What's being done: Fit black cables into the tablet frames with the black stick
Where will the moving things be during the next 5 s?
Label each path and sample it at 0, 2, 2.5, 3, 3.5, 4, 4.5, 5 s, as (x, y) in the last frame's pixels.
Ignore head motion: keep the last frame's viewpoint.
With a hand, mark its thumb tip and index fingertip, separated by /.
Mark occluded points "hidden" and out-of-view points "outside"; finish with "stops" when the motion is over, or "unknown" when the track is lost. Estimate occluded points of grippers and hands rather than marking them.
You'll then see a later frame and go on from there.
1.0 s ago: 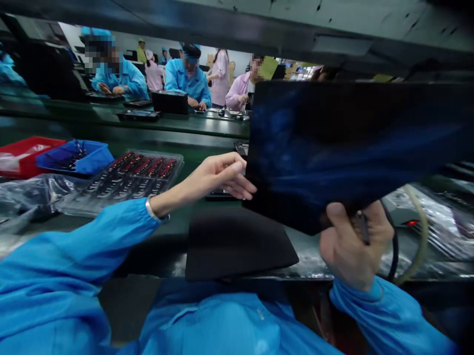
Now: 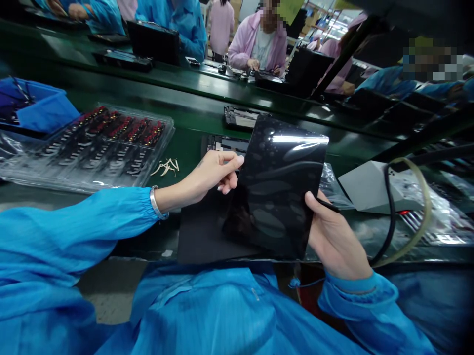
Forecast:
black tablet frame with silver panel: (276, 187) hidden (252, 117) stops
black tablet frame with silver panel: (224, 146) (224, 146) (224, 146) (216, 157) (220, 183) (279, 230) (260, 225) (243, 221)
black stick-like tweezers: (326, 204) (400, 234) (364, 210) (361, 208) (369, 214) outside outside (408, 227)
right hand: (305, 192)/(298, 179) (374, 219)/(377, 215) (349, 203)/(344, 201) (349, 202)/(344, 201) (357, 207)/(351, 207) outside outside (402, 229)/(382, 221)

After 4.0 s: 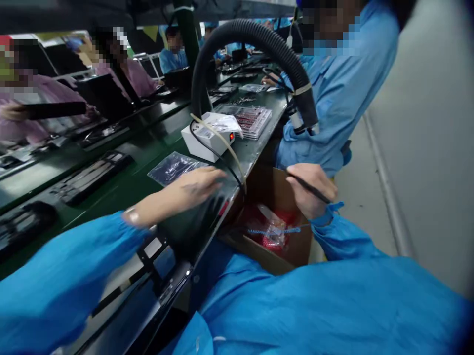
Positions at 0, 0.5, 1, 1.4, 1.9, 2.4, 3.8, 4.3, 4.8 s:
black tablet frame with silver panel: (130, 291) (120, 304) (111, 317) (97, 339) stops
black stick-like tweezers: (307, 186) (321, 144) (123, 228) (94, 248) (96, 249) (95, 250) hidden hidden (11, 320)
left hand: (220, 188)/(225, 182) (288, 166)/(290, 152) (79, 288)/(94, 278) (73, 308)/(96, 291) (72, 309)/(97, 292) (70, 311)/(96, 294) outside outside outside
right hand: (287, 176)/(287, 171) (331, 147)/(332, 148) (120, 235)/(122, 232) (83, 267)/(97, 262) stops

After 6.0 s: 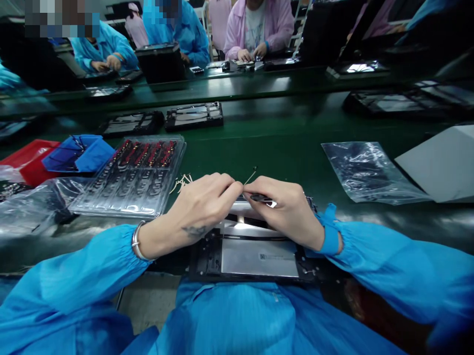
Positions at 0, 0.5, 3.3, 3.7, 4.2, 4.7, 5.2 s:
black stick-like tweezers: (261, 198) (263, 184) (284, 205) (292, 189) (270, 185) (283, 187) (304, 199)
thin black flex cable: (250, 179) (231, 171) (240, 218) (252, 188) (232, 164) (248, 182) (268, 206)
cream backing strip: (242, 189) (183, 181) hidden hidden hidden hidden hidden
left hand: (236, 192)/(236, 193) (171, 179)/(180, 178) (165, 277)/(175, 263) (242, 194)/(229, 207) (245, 172)/(247, 180) (231, 196)/(237, 187) (229, 199)/(235, 196)
right hand: (250, 197)/(238, 198) (243, 188)/(243, 193) (251, 207)/(253, 213) (256, 190)/(258, 200) (245, 189)/(245, 190) (262, 187)/(265, 195) (289, 204)/(290, 208)

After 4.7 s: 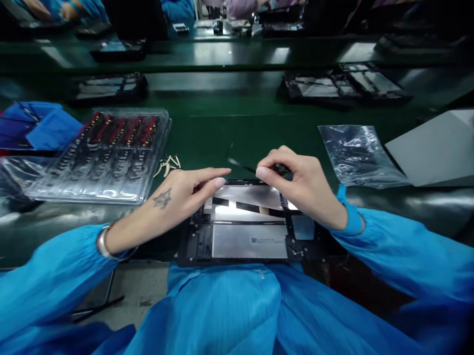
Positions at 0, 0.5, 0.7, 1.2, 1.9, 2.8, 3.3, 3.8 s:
black stick-like tweezers: (280, 170) (298, 183) (298, 184) (296, 186) (296, 185) (294, 185) (291, 186) (295, 276)
thin black flex cable: (241, 165) (261, 190) (262, 191) (261, 191) (262, 191) (262, 190) (262, 189) (267, 189)
left hand: (223, 180)/(229, 170) (221, 184)/(227, 180) (231, 192)/(238, 189) (237, 196)/(243, 194) (234, 195)/(241, 193) (236, 192)/(252, 188) (237, 193)/(254, 188) (257, 181)/(266, 180)
right hand: (257, 170)/(260, 179) (282, 188)/(283, 192) (284, 187)/(284, 193) (282, 188)/(281, 191) (282, 187)/(282, 193) (281, 186)/(285, 190) (281, 186)/(283, 190) (352, 278)/(257, 248)

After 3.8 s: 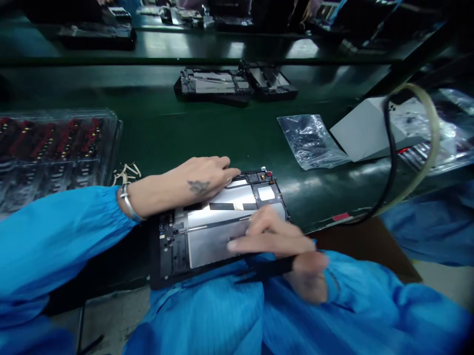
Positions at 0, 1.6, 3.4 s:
black tablet frame with silver panel: (220, 225) (285, 155) (232, 232)
black stick-like tweezers: (270, 269) (354, 180) (245, 238)
left hand: (228, 178)/(237, 175) (210, 155)/(188, 183) (153, 216)/(157, 195)
right hand: (316, 259)/(234, 249) (319, 162)/(312, 133) (255, 304)/(217, 262)

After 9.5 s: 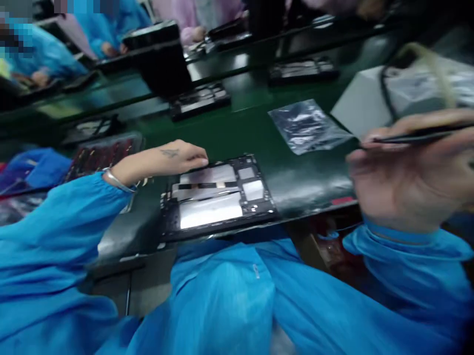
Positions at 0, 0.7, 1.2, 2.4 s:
black tablet frame with silver panel: (216, 195) (195, 204) stops
left hand: (209, 161)/(209, 161) (197, 178)/(208, 171) (197, 177)/(208, 171) (76, 158)/(81, 155)

